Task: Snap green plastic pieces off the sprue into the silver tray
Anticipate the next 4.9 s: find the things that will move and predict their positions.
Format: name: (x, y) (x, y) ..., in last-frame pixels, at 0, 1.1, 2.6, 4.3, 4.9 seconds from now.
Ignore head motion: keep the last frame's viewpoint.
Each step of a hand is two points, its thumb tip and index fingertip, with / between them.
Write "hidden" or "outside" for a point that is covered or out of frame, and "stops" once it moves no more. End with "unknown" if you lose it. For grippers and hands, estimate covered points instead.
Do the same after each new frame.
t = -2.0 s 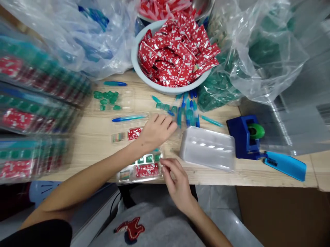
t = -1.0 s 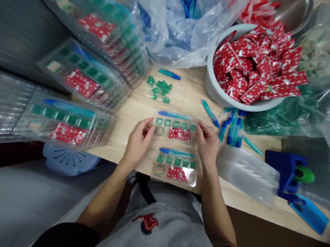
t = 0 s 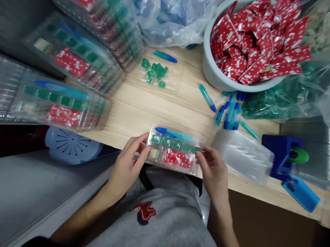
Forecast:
clear tray with five green pieces: (174, 148) (37, 103) hidden hidden hidden
clear pack with blue handle and red sachet: (174, 150) (37, 111) hidden hidden hidden
filled blister pack with green pieces and red sachet: (174, 154) (62, 112) hidden hidden hidden
stack of silvery plastic trays: (243, 156) (243, 156) (243, 156) (235, 163) (233, 172)
clear moulded plastic tray: hidden hidden hidden (233, 161) (232, 170)
left hand: (149, 147)/(152, 135) outside (111, 86)/(137, 62) (232, 189)/(234, 184) (235, 191)/(233, 193)
right hand: (197, 150)/(198, 145) (74, 110)/(110, 95) (123, 103)/(140, 69) unknown

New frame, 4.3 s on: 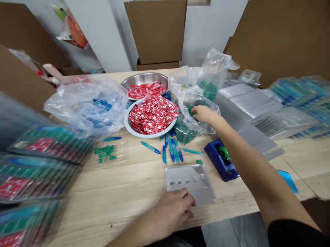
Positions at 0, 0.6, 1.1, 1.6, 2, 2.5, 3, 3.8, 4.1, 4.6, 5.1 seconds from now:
stack of silvery plastic trays: (189, 185) (189, 196) (188, 197) (186, 195) stops
clear moulded plastic tray: (189, 184) (189, 195) (188, 195) (186, 194) stops
handful of green plastic pieces: hidden hidden hidden (203, 109) (224, 128) (201, 184) (199, 188) (194, 193) (192, 194) (197, 195) (209, 188)
small green plastic piece: (199, 162) (199, 162) (199, 162) (198, 161) (196, 166) (166, 180) (169, 190) hidden hidden hidden hidden
left hand: (191, 217)/(194, 209) (189, 217)/(193, 221) (188, 215)/(194, 220) (197, 165)/(200, 166) (197, 167)/(195, 170) (166, 178)/(163, 177) (170, 195)/(172, 187) (182, 196)/(186, 189) (182, 199)/(187, 193) (178, 194)/(179, 188) (180, 198)/(181, 190)

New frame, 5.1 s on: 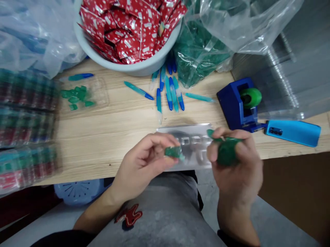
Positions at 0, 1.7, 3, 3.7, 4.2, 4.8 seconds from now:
handful of green plastic pieces: (226, 150) hidden (195, 170) (207, 151) (220, 157) (213, 155)
left hand: (175, 160)/(177, 152) (88, 155)/(84, 148) (173, 171)/(185, 164) (179, 143)/(186, 136) (189, 157)/(196, 146) (180, 144)/(182, 140)
right hand: (225, 136)/(232, 138) (86, 87)/(87, 93) (181, 166)/(177, 169) (201, 157)/(206, 137) (209, 154)/(208, 144) (204, 156)/(206, 149)

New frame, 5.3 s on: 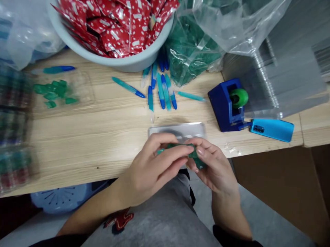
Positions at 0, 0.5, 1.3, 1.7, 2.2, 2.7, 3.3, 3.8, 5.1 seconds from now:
handful of green plastic pieces: (196, 156) (185, 160) (186, 143) (194, 145) (184, 167) (183, 161) (176, 163) (182, 165) (203, 143)
small green plastic piece: hidden hidden (132, 147) (138, 149) (162, 161) (163, 169) (158, 177) (162, 166) (192, 139)
left hand: (177, 156)/(190, 150) (174, 162)/(175, 170) (132, 151)/(143, 138) (139, 153)/(144, 139) (160, 164)/(165, 153) (162, 169)/(159, 175) (164, 186)/(162, 171) (159, 170)/(153, 163) (148, 159)/(153, 159)
right hand: (198, 146)/(188, 145) (184, 160)/(179, 153) (178, 145)/(171, 138) (178, 142)/(172, 133) (163, 168)/(165, 164) (168, 163)/(170, 165) (165, 165)/(165, 166) (171, 162)/(173, 164) (193, 143)/(188, 134)

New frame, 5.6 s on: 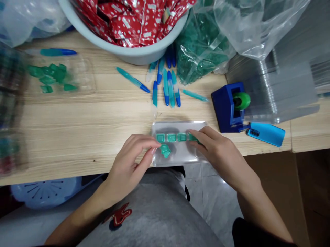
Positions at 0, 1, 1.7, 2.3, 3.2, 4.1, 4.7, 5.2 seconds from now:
clear moulded plastic tray: (180, 143) (180, 143) (180, 143) (180, 143) (180, 143) (180, 143) (183, 140) (189, 155)
handful of green plastic pieces: (213, 139) (221, 135) (227, 142) (225, 141) (198, 177) (235, 166) (231, 173) (226, 173)
small green plastic piece: (160, 138) (160, 138) (160, 138) (160, 138) (160, 138) (160, 138) (162, 136) (161, 146)
small green plastic piece: (191, 137) (193, 137) (193, 137) (193, 137) (193, 137) (193, 137) (195, 137) (206, 157)
left hand: (151, 149)/(162, 147) (160, 157)/(166, 152) (161, 153)/(168, 145) (163, 154)/(168, 147) (171, 171)/(174, 164) (182, 167)/(177, 167) (177, 160)/(179, 159) (188, 190)/(183, 182)
right hand: (193, 142)/(187, 133) (211, 135)/(215, 129) (209, 139)/(205, 134) (207, 140)/(204, 135) (173, 185)/(171, 160) (233, 162)/(234, 160) (230, 165)/(227, 162) (228, 166)/(224, 159)

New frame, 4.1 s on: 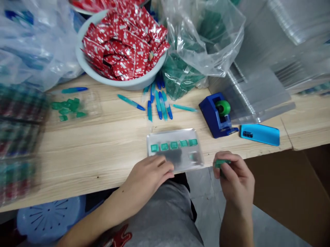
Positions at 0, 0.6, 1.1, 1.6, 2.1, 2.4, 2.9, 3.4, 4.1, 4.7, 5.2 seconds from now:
clear moulded plastic tray: (175, 150) (177, 149) (179, 160) (149, 104) (152, 107) stops
handful of green plastic pieces: (222, 165) (222, 175) (219, 175) (223, 173) (206, 178) (182, 175) (176, 191) (168, 189) (160, 175) (153, 162) (154, 165)
small green plastic piece: (154, 148) (156, 147) (152, 152) (132, 101) (132, 108) stops
small green plastic piece: (184, 143) (185, 144) (188, 157) hidden hidden hidden hidden hidden hidden hidden hidden
left hand: (174, 173)/(172, 174) (172, 168)/(175, 167) (176, 190)/(175, 185) (146, 115)/(150, 118) (183, 179)/(193, 168) (174, 180)/(176, 181) (153, 189)/(151, 192) (147, 190)/(157, 190) (129, 161)/(131, 162) (151, 168)/(151, 159) (149, 168)/(150, 164)
right hand: (220, 162)/(219, 160) (220, 166)/(218, 163) (217, 167)/(215, 162) (225, 165)/(219, 152) (192, 173)/(197, 168) (184, 176)/(180, 170) (163, 186)/(155, 178) (157, 190)/(156, 179) (154, 149)/(151, 148) (167, 133)/(146, 134) (158, 171)/(153, 157)

